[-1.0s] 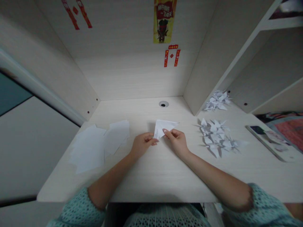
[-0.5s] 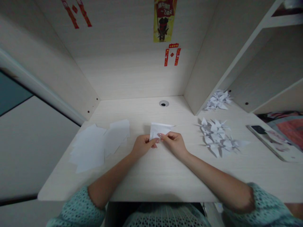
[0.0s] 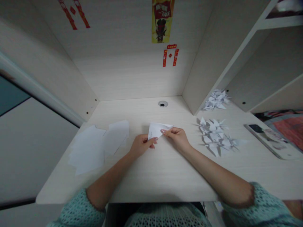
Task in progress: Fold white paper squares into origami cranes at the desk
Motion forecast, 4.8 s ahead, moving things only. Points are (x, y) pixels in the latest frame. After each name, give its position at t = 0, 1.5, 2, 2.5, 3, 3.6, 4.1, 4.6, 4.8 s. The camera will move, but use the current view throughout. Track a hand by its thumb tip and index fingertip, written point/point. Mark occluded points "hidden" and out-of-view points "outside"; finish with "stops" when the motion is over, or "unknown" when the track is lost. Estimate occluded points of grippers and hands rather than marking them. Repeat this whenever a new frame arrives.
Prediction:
left hand: (157, 139)/(156, 143) (154, 137)/(153, 142) (155, 138)/(150, 144) (155, 138)/(149, 144) (150, 134)/(151, 142) (157, 145)/(153, 131) (147, 132)/(148, 135) (144, 128)/(143, 137) (145, 129)/(141, 139)
right hand: (162, 132)/(165, 136) (175, 122)/(169, 130) (163, 132)/(161, 124) (161, 135)/(161, 124) (162, 135)/(160, 133) (164, 131)/(163, 139) (161, 134)/(158, 133) (162, 131)/(160, 130) (163, 131)/(161, 129)

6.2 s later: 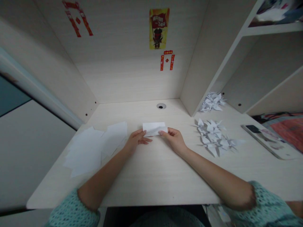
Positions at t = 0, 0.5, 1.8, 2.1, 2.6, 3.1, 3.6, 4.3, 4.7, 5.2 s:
left hand: (146, 130)/(150, 131) (151, 134)/(147, 127) (151, 136)/(151, 132) (153, 139)/(152, 138) (153, 137)/(152, 136) (153, 136)/(151, 134) (150, 135)/(148, 128) (152, 137)/(151, 133) (151, 136)/(152, 141) (147, 131)/(147, 135)
right hand: (160, 132)/(161, 135) (159, 135)/(163, 134) (161, 132)/(160, 132) (161, 131)/(160, 131) (156, 137)/(158, 140) (159, 133)/(161, 137) (163, 129)/(160, 135) (155, 139)/(155, 139) stops

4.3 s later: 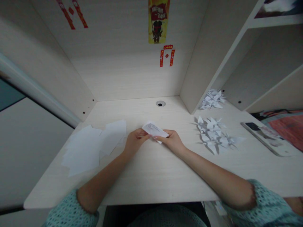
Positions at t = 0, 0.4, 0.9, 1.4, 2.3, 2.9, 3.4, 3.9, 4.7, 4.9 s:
white origami paper square: (155, 131) (154, 131) (154, 132) (154, 131) (151, 136) (150, 132) (155, 133) (150, 129) (154, 127) (154, 128)
left hand: (151, 135)/(150, 132) (151, 134)/(151, 139) (146, 130)/(146, 133) (136, 124)/(139, 127) (144, 129)/(144, 129) (151, 136)/(153, 137) (145, 131)/(142, 139) unknown
right hand: (155, 138)/(155, 138) (154, 139)/(153, 139) (154, 140)/(154, 140) (155, 138)/(154, 137) (155, 137)/(154, 138) (155, 138)/(159, 141) (162, 127)/(164, 128) (162, 132)/(156, 128) (161, 129)/(162, 132) (161, 130)/(163, 128)

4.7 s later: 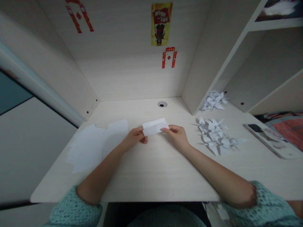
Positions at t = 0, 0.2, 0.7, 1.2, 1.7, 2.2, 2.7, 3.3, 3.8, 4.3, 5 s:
white origami paper square: (155, 127) (156, 128) (154, 133) (154, 134) (154, 135) (153, 131) (154, 131) (154, 133) (156, 129) (155, 128) (150, 125)
left hand: (148, 133)/(150, 133) (145, 125)/(150, 125) (152, 134)/(153, 129) (153, 135)/(153, 129) (153, 135)/(153, 129) (150, 132)/(150, 126) (151, 133)/(150, 126) (151, 132)/(150, 127) (155, 137)/(154, 138) (154, 135)/(152, 138) (148, 129)/(147, 134)
right hand: (162, 129)/(164, 131) (162, 130)/(165, 127) (159, 133)/(163, 126) (161, 132)/(161, 126) (161, 132)/(161, 127) (156, 135)/(157, 133) (154, 137)/(158, 143) (153, 138)/(154, 143) (157, 134)/(159, 140) (158, 132)/(160, 139) (161, 130)/(154, 135)

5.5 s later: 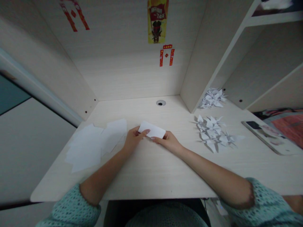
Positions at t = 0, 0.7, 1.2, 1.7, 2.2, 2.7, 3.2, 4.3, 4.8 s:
left hand: (149, 131)/(147, 134) (148, 130)/(146, 134) (145, 127)/(145, 132) (131, 120)/(136, 127) (147, 129)/(144, 133) (133, 121)/(139, 126) (142, 127)/(144, 133) (147, 133)/(150, 136) (148, 131)/(147, 138)
right hand: (152, 138)/(155, 141) (151, 139)/(156, 142) (152, 139)/(156, 142) (153, 138)/(158, 142) (152, 138)/(158, 142) (153, 137)/(157, 141) (153, 137)/(154, 142) (156, 133)/(158, 135) (165, 123)/(165, 125)

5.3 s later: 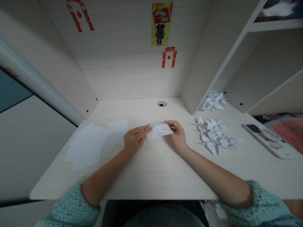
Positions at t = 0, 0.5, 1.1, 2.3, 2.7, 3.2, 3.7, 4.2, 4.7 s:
white origami paper square: (159, 131) (154, 128) (153, 129) (152, 127) (152, 127) (154, 129) (151, 131) stops
left hand: (144, 133)/(152, 129) (145, 133)/(152, 128) (140, 131)/(148, 123) (146, 127)/(146, 127) (146, 128)/(147, 126) (150, 132)/(152, 129) (148, 129)/(149, 128) (149, 130)/(147, 123) (148, 130)/(148, 120)
right hand: (165, 128)/(165, 123) (157, 136)/(157, 121) (164, 127)/(160, 126) (165, 125)/(163, 123) (164, 127)/(162, 124) (163, 128)/(159, 125) (159, 132)/(157, 126) (159, 134)/(156, 127) (160, 132)/(158, 126)

